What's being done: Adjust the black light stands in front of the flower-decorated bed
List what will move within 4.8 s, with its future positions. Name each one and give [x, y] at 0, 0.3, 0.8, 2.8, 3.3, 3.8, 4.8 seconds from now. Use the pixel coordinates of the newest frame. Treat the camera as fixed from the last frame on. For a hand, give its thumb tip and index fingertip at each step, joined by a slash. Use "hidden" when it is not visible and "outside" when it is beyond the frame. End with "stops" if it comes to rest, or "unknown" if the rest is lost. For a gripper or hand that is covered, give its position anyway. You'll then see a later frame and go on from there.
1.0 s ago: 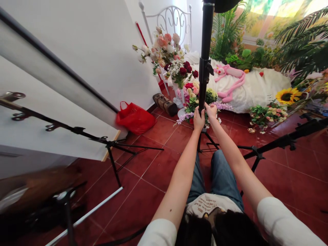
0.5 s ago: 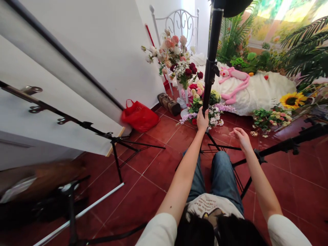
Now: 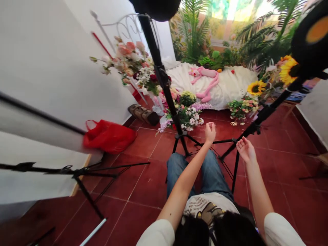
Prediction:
black light stand with boxy red-label studio light: [266, 112] [266, 112] [265, 112] [280, 96] [278, 98] stops
left hand: [213, 124]/[213, 124] [249, 123]/[250, 121] [259, 122]/[258, 120] stops
right hand: [244, 138]/[243, 138] [259, 137]/[257, 138] [258, 130]/[255, 134] [281, 73]/[282, 77] [257, 133]/[265, 132] unknown

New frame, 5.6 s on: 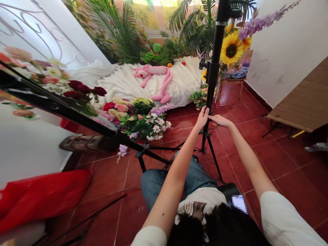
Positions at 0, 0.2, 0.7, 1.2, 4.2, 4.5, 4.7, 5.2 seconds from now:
black light stand with round dome lamp: [61, 111] [61, 111] [61, 111] [61, 111] [59, 106] [63, 105] [59, 105] [49, 114]
black light stand with boxy red-label studio light: [212, 83] [211, 84] [203, 117] stops
left hand: [208, 107]/[209, 107] [208, 107]/[209, 107] [182, 118]/[185, 120] [117, 139]/[120, 142] [109, 133]/[115, 130] [109, 133]/[116, 130] [110, 133]/[115, 130] [111, 133]/[111, 130]
right hand: [206, 115]/[215, 123] [205, 114]/[214, 123] [207, 114]/[215, 124] [206, 117]/[211, 126] [126, 120]/[127, 125] [127, 122]/[135, 129] [96, 115]/[103, 102] [21, 112]/[2, 84]

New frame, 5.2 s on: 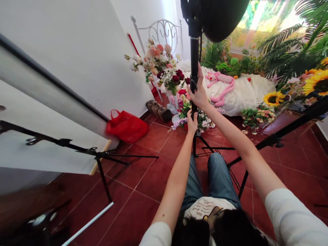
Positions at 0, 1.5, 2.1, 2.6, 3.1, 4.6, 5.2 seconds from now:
black light stand with round dome lamp: [194, 91] [194, 102] [194, 101] [194, 102] [195, 103] [210, 97] [210, 97]
black light stand with boxy red-label studio light: [272, 140] [272, 140] [272, 140] [272, 140] [272, 140] [302, 114] [302, 114]
left hand: [196, 114]/[194, 111] [199, 114]/[195, 113] [199, 114]/[195, 113] [199, 115]/[195, 114] [198, 126]/[192, 123] [291, 127]/[284, 132] [292, 128]/[283, 133]
right hand: [185, 85]/[187, 70] [199, 107]/[201, 107] [195, 110]/[200, 110] [202, 117]/[204, 120] [242, 156]/[241, 157] [280, 141]/[276, 144] [273, 145]/[273, 149]

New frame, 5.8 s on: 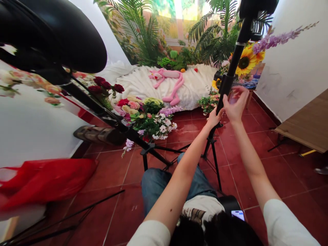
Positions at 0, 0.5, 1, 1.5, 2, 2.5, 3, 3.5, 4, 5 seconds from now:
black light stand with round dome lamp: [95, 108] [95, 108] [95, 108] [95, 108] [95, 108] [95, 108] [95, 108] [95, 108] [95, 108] [79, 115]
black light stand with boxy red-label studio light: [224, 94] [223, 95] [221, 101] [221, 104] [220, 106] [219, 106] [219, 107] [220, 107] [210, 125] [210, 125]
right hand: [225, 96]/[229, 91] [215, 86]/[218, 82] [212, 100]/[216, 95] [213, 108]/[219, 101] [219, 128]/[222, 129] [215, 125]/[222, 130] [219, 119]/[222, 131] [218, 119]/[221, 130] [219, 119]/[222, 131] [133, 120]/[136, 124]

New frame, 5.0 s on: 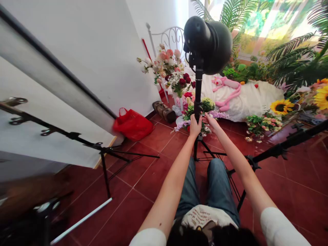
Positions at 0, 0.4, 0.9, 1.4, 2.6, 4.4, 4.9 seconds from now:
black light stand with round dome lamp: [197, 101] [197, 102] [197, 102] [197, 100] [198, 87] stops
right hand: [204, 114]/[203, 117] [202, 116]/[203, 116] [207, 118]/[205, 119] [192, 112]/[197, 111] [202, 117]/[201, 112] [198, 114]/[201, 114] [203, 112]/[202, 115]

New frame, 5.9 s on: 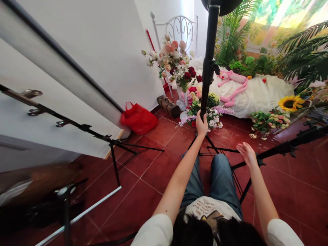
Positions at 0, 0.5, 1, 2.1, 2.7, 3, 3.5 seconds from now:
black light stand with boxy red-label studio light: [288, 146] [288, 146] [310, 135] [311, 133] [321, 128] outside outside
left hand: [205, 114]/[202, 111] [245, 136]/[243, 134] [299, 136]/[297, 142] [301, 141]/[296, 141] [297, 142]/[294, 140] [298, 139]/[295, 142] [298, 139]/[294, 143]
right hand: [243, 143]/[244, 144] [270, 167]/[271, 167] [291, 158]/[289, 155] [297, 151]/[302, 150] [306, 117]/[304, 120] [327, 102]/[322, 106] outside

